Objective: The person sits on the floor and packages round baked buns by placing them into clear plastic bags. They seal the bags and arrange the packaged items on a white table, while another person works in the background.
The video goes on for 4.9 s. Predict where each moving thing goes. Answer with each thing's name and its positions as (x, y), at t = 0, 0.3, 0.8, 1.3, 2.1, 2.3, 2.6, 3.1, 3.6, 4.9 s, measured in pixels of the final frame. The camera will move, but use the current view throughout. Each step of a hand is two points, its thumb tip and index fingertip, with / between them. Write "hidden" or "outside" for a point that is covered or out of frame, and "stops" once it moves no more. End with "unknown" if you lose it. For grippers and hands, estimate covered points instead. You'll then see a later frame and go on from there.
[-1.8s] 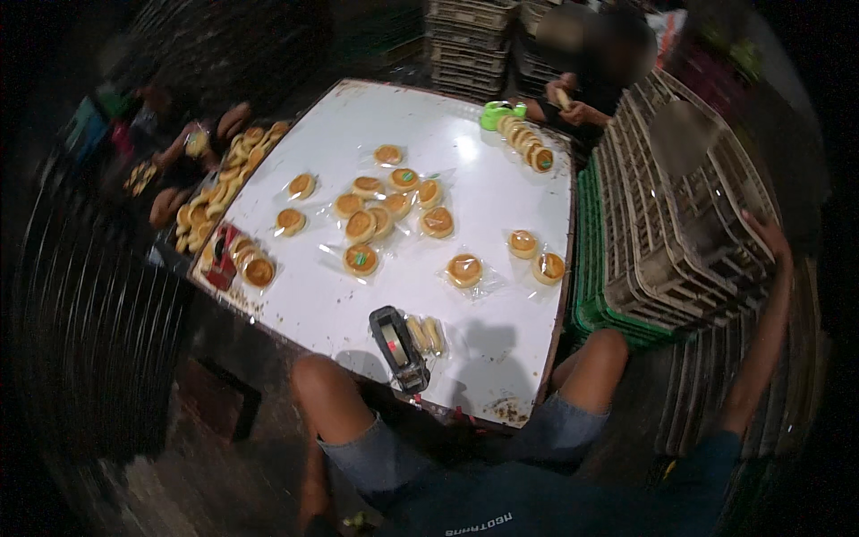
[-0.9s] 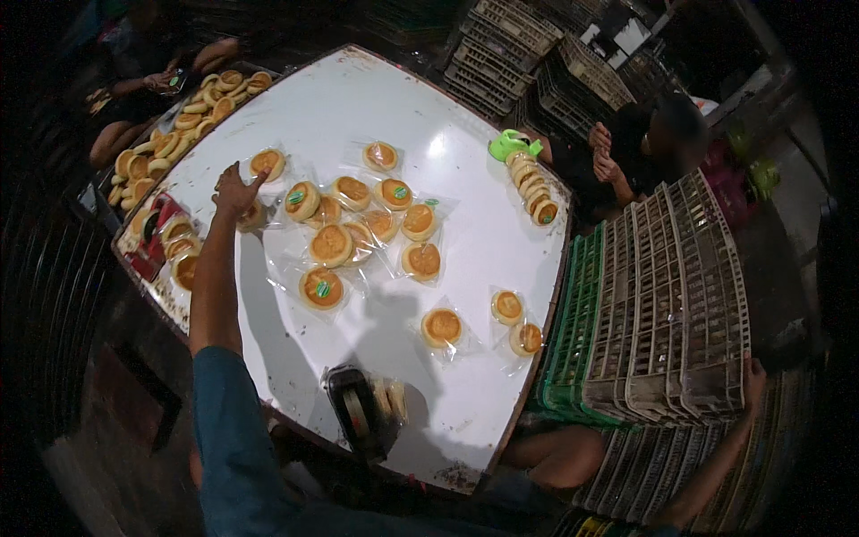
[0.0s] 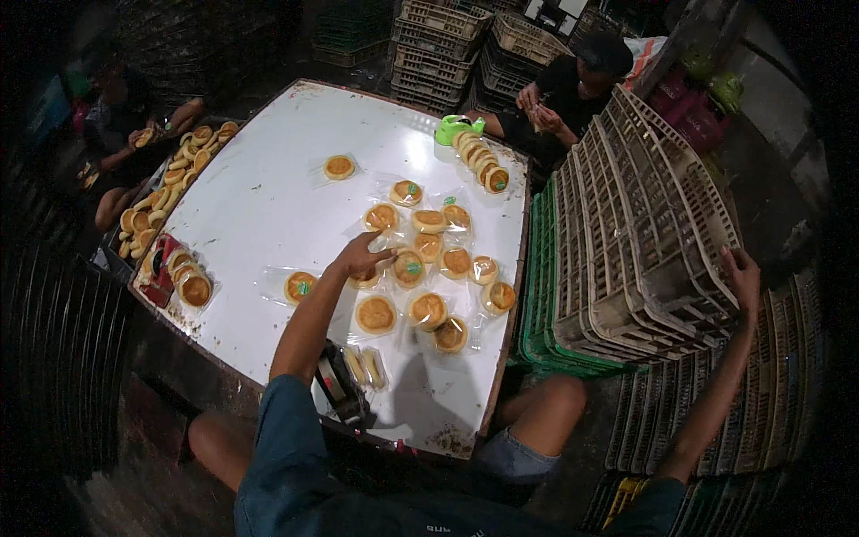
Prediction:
bagged round bun: (376, 315) (378, 315) (444, 348) (403, 382) (394, 413) (398, 410) (403, 412) (409, 429) (384, 418) (364, 400)
left hand: (390, 252)/(372, 234) (366, 326)/(347, 304) (425, 335)/(418, 329) (406, 388)/(402, 364) (373, 378)/(389, 368) (387, 381)/(384, 356) (401, 397)/(398, 385) (402, 394)/(404, 391) (386, 389)/(372, 377) (376, 415)/(384, 379)
right hand: (725, 248)/(731, 250) (712, 240)/(716, 252) (520, 380)/(570, 332) (430, 375)/(428, 374) (393, 393)/(418, 358) (403, 380)/(389, 378) (424, 386)/(414, 377) (416, 396)/(425, 394) (398, 399)/(385, 384) (376, 406)/(389, 406)

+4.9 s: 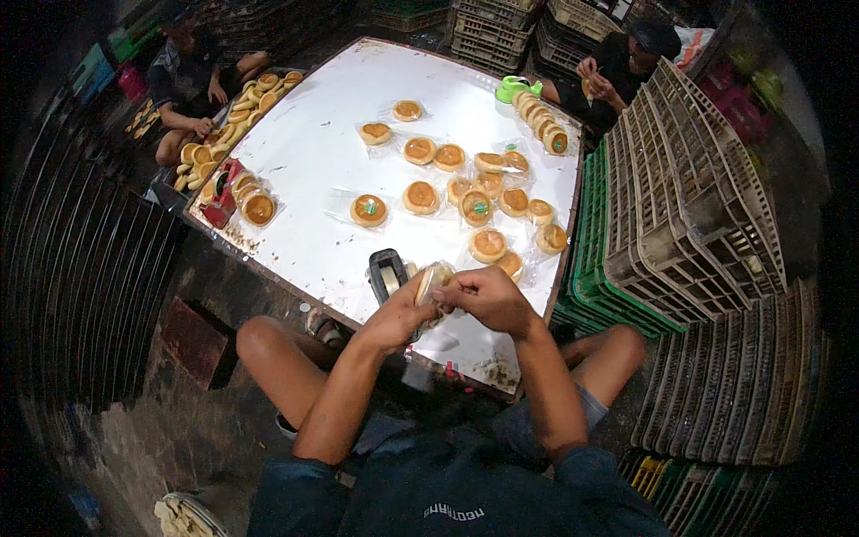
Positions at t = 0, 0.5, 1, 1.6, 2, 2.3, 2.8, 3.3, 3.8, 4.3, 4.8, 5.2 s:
bagged round bun: (432, 289) (459, 256) (446, 277) stops
bagged round bun: (487, 244) (487, 244) (490, 245) (451, 316) (443, 314) (459, 306) (452, 319) (445, 315) (419, 289) (391, 276) (433, 301) (466, 257)
left hand: (439, 311)/(450, 279) (388, 255)/(398, 252) (414, 269)/(405, 255) (449, 288)/(453, 276) (433, 269)/(446, 269) (452, 281)/(435, 250) (459, 298)/(454, 299) (445, 284)/(435, 290) (407, 263)/(418, 262) (394, 267)/(399, 254) (445, 318)/(452, 286) (395, 262)/(404, 260)
right hand: (442, 299)/(452, 305) (456, 274)/(475, 257) (487, 253)/(495, 244) (470, 288)/(471, 285) (468, 290)/(484, 260) (473, 291)/(458, 281) (471, 287)/(475, 278) (455, 295)/(457, 307) (436, 285)/(437, 279) (427, 336)/(436, 336) (443, 304)/(464, 302) (455, 284)/(476, 265)

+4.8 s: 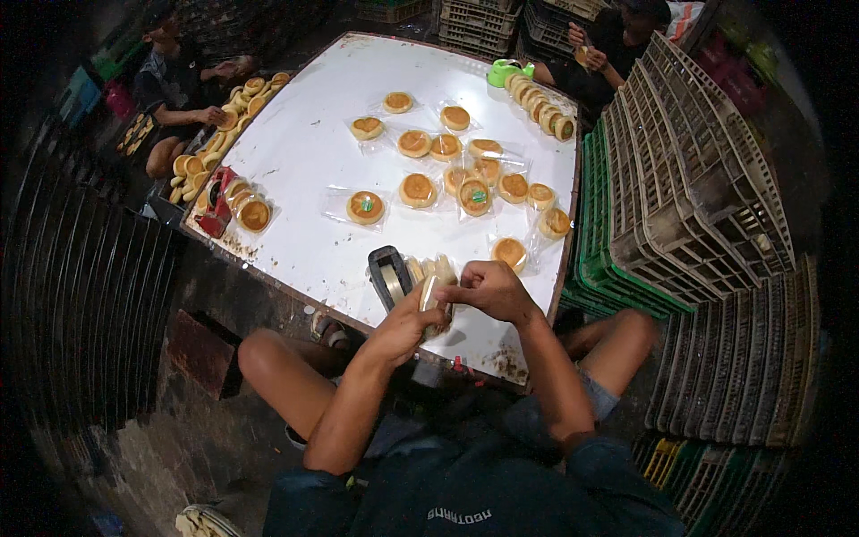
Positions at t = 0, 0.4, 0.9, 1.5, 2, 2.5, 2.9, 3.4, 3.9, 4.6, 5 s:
bagged round bun: (434, 299) (467, 250) (463, 264) stops
bagged round bun: (509, 254) (509, 254) (511, 255) (434, 297) (455, 314) (455, 316) (452, 309) (456, 308) (454, 305) (469, 322) (464, 304)
left hand: (448, 315)/(453, 280) (393, 261)/(402, 257) (411, 268)/(421, 268) (426, 286)/(426, 270) (434, 278)/(445, 269) (464, 317)/(449, 283) (458, 319)/(448, 282) (443, 283)/(447, 273) (430, 275)/(439, 263) (462, 301)/(459, 312) (455, 290)/(452, 293)
right hand: (446, 301)/(467, 297) (457, 278)/(478, 257) (491, 269)/(515, 243) (471, 304)/(467, 252) (480, 274)/(476, 292) (467, 296)/(486, 274) (480, 293)/(474, 295) (479, 272)/(480, 271) (451, 297)/(462, 267) (473, 295)/(467, 262) (468, 288)/(474, 282)

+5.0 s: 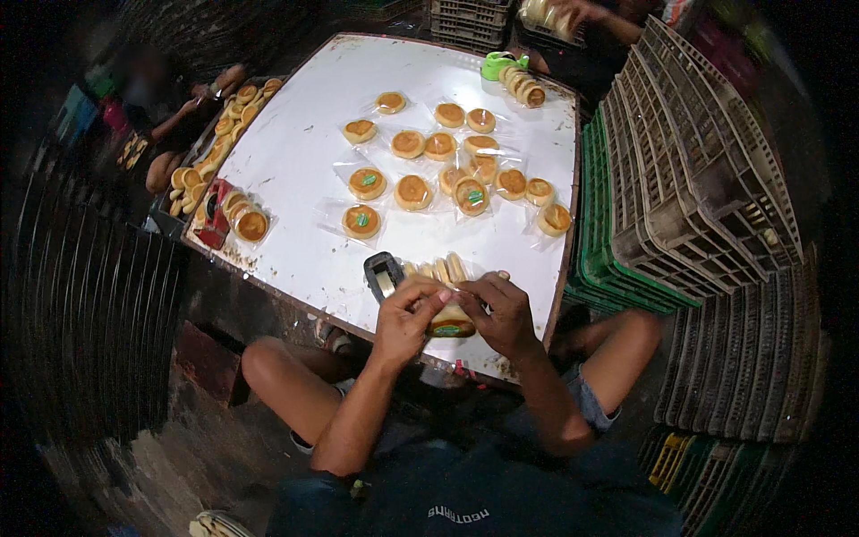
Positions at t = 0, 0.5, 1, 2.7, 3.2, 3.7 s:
bagged round bun: (451, 320) (421, 333) (394, 308) (472, 277) (471, 271) hidden
bagged round bun: (553, 219) (553, 219) (553, 219) (553, 219) (552, 238) (437, 306)
left hand: (448, 297)/(447, 301) (437, 289)/(428, 291) (406, 282)/(415, 275) (400, 269)/(400, 259) (430, 283)/(415, 264) (434, 292)/(437, 276)
right hand: (463, 295)/(468, 288) (448, 305)/(445, 305) (439, 287)/(440, 282) (466, 285)/(479, 264) (552, 227)/(560, 229) (485, 276)/(481, 271)

